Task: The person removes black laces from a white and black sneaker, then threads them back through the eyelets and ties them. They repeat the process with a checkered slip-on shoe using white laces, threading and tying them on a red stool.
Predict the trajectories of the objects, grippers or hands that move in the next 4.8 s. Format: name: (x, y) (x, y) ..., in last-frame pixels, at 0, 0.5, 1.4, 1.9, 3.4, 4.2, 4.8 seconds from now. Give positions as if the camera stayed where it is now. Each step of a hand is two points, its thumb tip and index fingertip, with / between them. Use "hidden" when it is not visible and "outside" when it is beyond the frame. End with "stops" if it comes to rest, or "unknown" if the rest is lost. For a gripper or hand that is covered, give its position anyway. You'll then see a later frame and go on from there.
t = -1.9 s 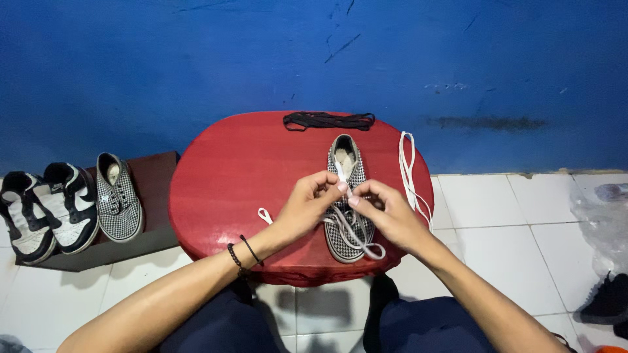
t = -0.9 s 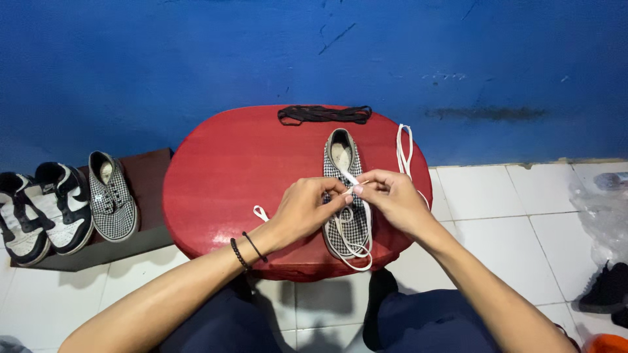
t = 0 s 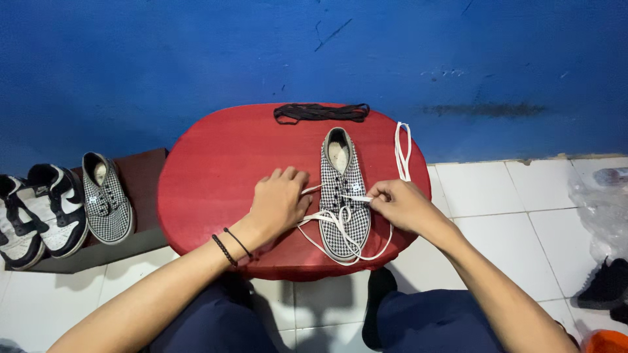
white shoelace: (336, 218) (353, 237) (358, 243) (356, 240) (352, 233) stops
left hand: (309, 197)/(306, 183) (350, 208)/(341, 206) (343, 215)/(337, 206) (340, 212)/(338, 202) (353, 207)/(341, 199) (354, 209)/(354, 198) (350, 208)/(355, 197)

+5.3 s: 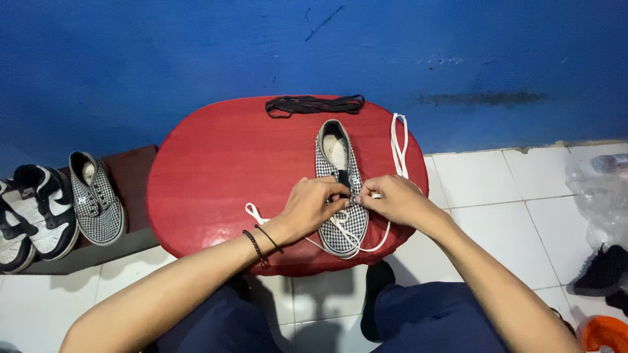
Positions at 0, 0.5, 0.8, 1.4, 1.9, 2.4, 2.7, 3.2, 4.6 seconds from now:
white shoelace: (343, 225) (344, 224) (342, 223) (322, 206) (315, 197) (333, 216) (332, 216) (336, 219) (318, 204)
left hand: (348, 203)/(347, 195) (345, 202)/(341, 198) (343, 199)/(340, 197) (289, 151)/(292, 152) (206, 127)/(202, 123) (338, 200)/(342, 181) (335, 198)/(337, 189) (336, 201)/(336, 194) (293, 169)/(290, 170)
right hand: (358, 200)/(364, 203) (356, 195)/(345, 170) (360, 195)/(348, 178) (364, 187)/(354, 176) (365, 187)/(356, 176) (357, 196)/(352, 180) (351, 214)/(344, 204) (362, 223)/(360, 220) (352, 194)/(348, 187)

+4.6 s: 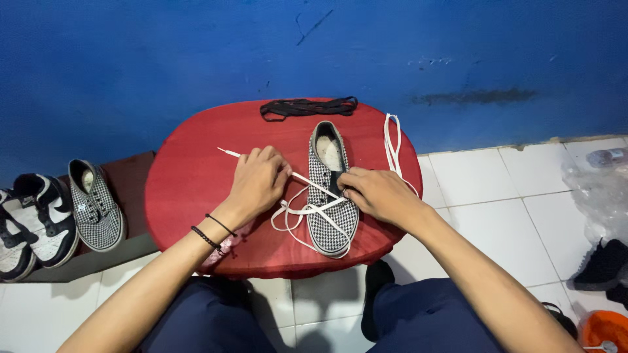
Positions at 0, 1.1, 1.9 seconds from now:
left hand: (288, 170)/(285, 172) (252, 162)/(247, 161) (310, 200)/(305, 185)
right hand: (347, 193)/(343, 187) (344, 195)/(341, 188) (339, 204)/(338, 194)

